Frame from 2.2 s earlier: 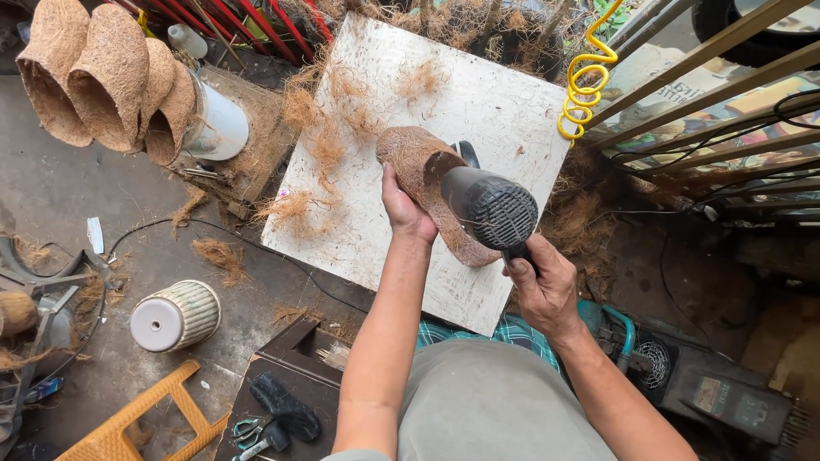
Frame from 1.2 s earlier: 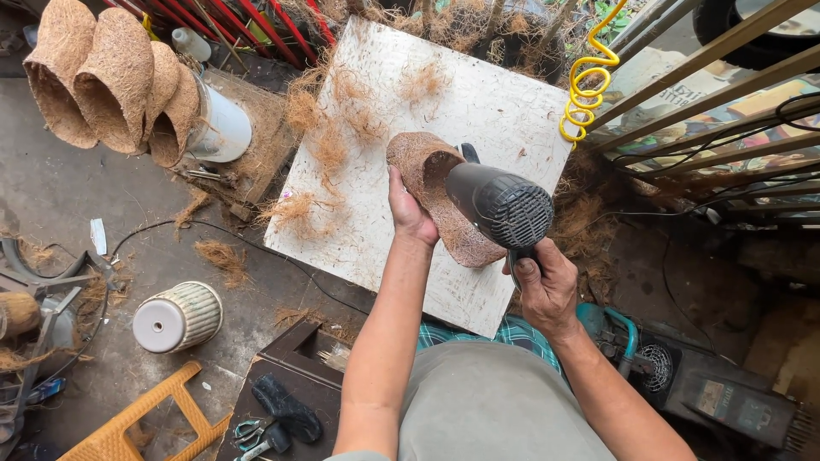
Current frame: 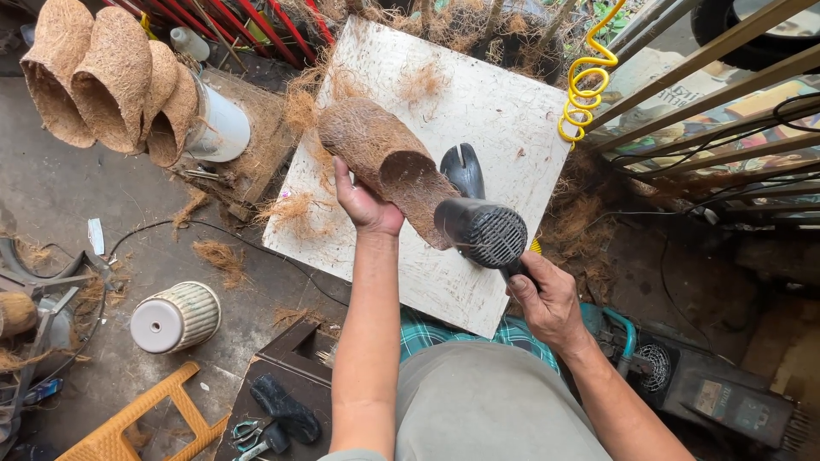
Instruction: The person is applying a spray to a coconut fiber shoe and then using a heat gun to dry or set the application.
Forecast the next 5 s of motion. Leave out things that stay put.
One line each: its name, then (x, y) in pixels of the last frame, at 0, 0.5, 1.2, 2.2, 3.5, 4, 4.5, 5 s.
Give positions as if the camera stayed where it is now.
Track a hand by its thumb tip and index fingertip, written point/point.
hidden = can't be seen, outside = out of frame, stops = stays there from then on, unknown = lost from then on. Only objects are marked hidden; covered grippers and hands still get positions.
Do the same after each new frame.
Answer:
coconut fiber slipper: (391, 166) (382, 165) (419, 180) (431, 189) (410, 183) (411, 182) (420, 177) (444, 180)
black dryer-style heat gun: (483, 232) (483, 224) (486, 202) (497, 198) (487, 206) (490, 204) (504, 199) (610, 167)
left hand: (336, 156)/(363, 134) (325, 159)/(351, 135) (376, 160)/(408, 145) (381, 162)/(418, 146) (366, 161)/(396, 146) (365, 161)/(399, 147) (370, 160)/(401, 144) (390, 158)/(422, 143)
right hand: (513, 273)/(503, 257) (514, 267)/(502, 255) (512, 252)/(498, 244) (515, 250)/(504, 246) (517, 261)/(500, 250) (518, 260)/(501, 249) (526, 255)/(510, 249) (591, 222)/(584, 206)

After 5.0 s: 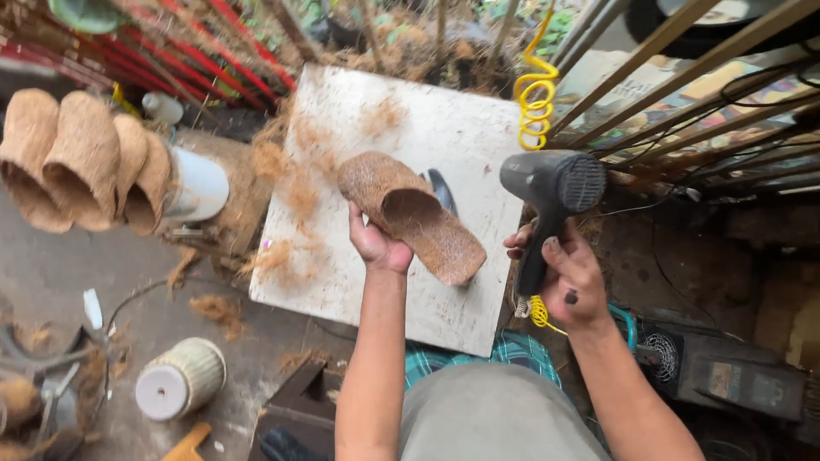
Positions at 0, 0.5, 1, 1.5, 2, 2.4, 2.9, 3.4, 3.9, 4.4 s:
coconut fiber slipper: (410, 214) (530, 214) (634, 161) (669, 138) (617, 134) (499, 150) (289, 288) (155, 419) outside outside
black dryer-style heat gun: (553, 186) (790, 84) outside outside outside (704, 25) hidden hidden hidden hidden
left hand: (354, 201)/(384, 181) (489, 164)/(524, 164) (599, 95)/(634, 92) (628, 74)/(655, 73) (557, 96)/(597, 82) (436, 145)/(458, 119) (202, 312)/(209, 283) outside outside outside
right hand: (549, 239)/(541, 223) (726, 137)/(731, 105) outside outside outside (613, 111)/(592, 114) (362, 287)/(357, 277) (221, 366)/(216, 347) (115, 410)/(109, 403) outside

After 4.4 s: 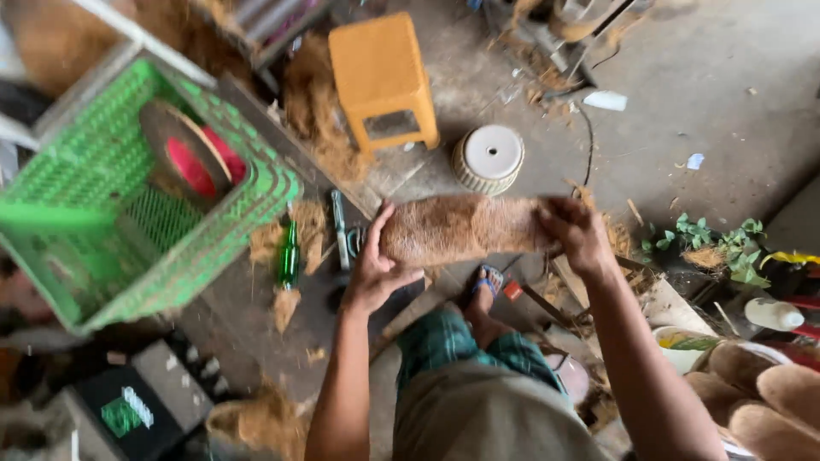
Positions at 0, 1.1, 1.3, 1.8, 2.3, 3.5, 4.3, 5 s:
coconut fiber slipper: (468, 229) (343, 217) (334, 242) (374, 303) (438, 315) (373, 280) stops
left hand: (428, 272)/(394, 205) (367, 258)/(318, 272) (374, 265)/(331, 301) (424, 293)/(416, 343) (470, 295)/(483, 336) (399, 291)/(389, 317) (386, 313)/(385, 332) (390, 304)/(393, 327)
right hand: (535, 210)/(535, 200) (320, 166)/(316, 167) (295, 201)/(291, 205) (296, 251)/(295, 254) (374, 263)/(362, 292) (266, 255)/(270, 250) (303, 202)/(299, 207) (303, 200)/(300, 200)

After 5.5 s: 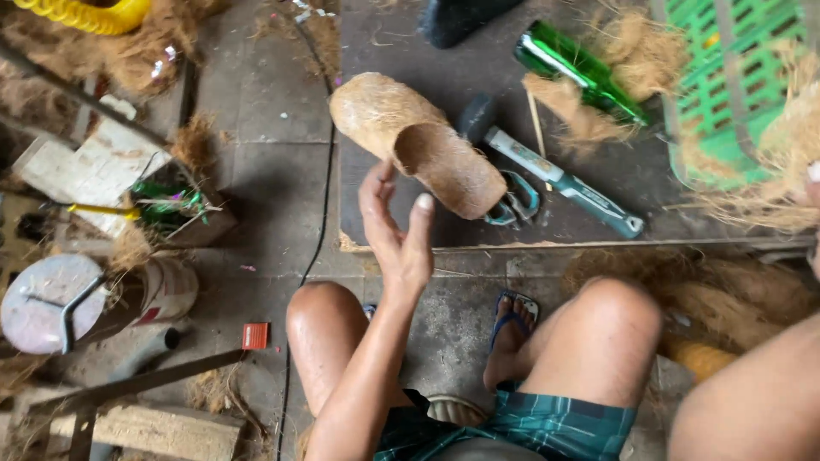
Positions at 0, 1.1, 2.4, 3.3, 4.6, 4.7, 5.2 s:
tuft of loose coconut fiber: hidden (483, 237) (470, 260) (396, 227) (458, 212) (458, 207) (456, 201)
left hand: (433, 198)/(392, 160) (474, 224)/(470, 225) (446, 245)/(440, 246) (389, 233)/(372, 233) (449, 208)/(453, 219) (450, 204)/(453, 213) (441, 198)/(429, 195)

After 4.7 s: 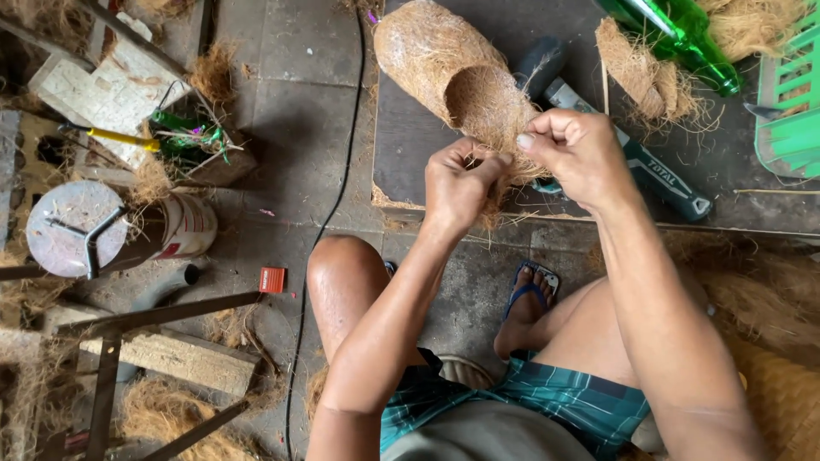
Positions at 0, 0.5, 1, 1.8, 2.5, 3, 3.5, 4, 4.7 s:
coconut fiber slipper: (459, 87) (459, 87) (459, 87) (459, 87) (459, 87) (459, 87) (459, 87) (468, 106) (547, 96)
tuft of loose coconut fiber: (509, 164) (505, 157) (509, 163) (510, 225) hidden hidden hidden (497, 221) (402, 159)
left hand: (502, 159)/(504, 169) (489, 152)/(475, 147) (511, 172)/(494, 145) (521, 195)/(525, 154) (524, 197)/(515, 164) (521, 198)/(513, 159) (516, 202)/(516, 155) (494, 183)/(498, 172) (315, 135)/(336, 146)
right hand: (527, 143)/(521, 140) (538, 132)/(532, 129) (533, 129)/(526, 129) (551, 134)/(541, 127) (516, 117)/(520, 112) (539, 162)/(541, 157) (559, 148)/(552, 145) (556, 147)/(550, 142) (595, 143)/(619, 103)

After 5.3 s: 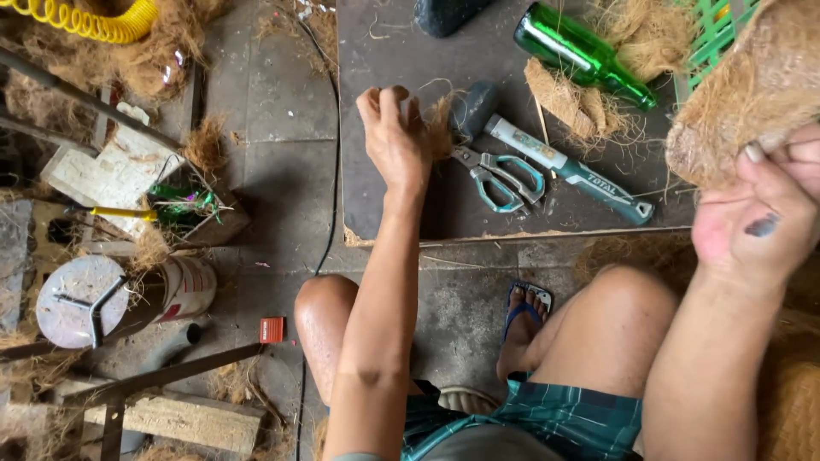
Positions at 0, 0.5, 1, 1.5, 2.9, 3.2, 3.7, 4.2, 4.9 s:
coconut fiber slipper: (756, 90) (627, 75) (582, 85) (522, 106) (510, 127) (498, 127) (511, 141) (506, 146) (448, 206)
tuft of loose coconut fiber: (438, 128) (439, 131) (418, 167) (396, 203) stops
left hand: (413, 100)/(406, 101) (414, 104)/(370, 71) (471, 153)/(438, 107) (501, 180)/(496, 172) (472, 204)/(467, 200) (478, 208)/(468, 209) (481, 217)/(472, 216) (480, 221)/(474, 208) (384, 164)/(417, 145)
right hand: (746, 156)/(789, 137) (613, 166)/(637, 136) (568, 178)/(589, 147) (547, 179)/(545, 171) (499, 194)/(525, 200) (486, 202)/(509, 202) (500, 196)/(513, 203) (490, 198)/(505, 194) (495, 249)/(495, 215)

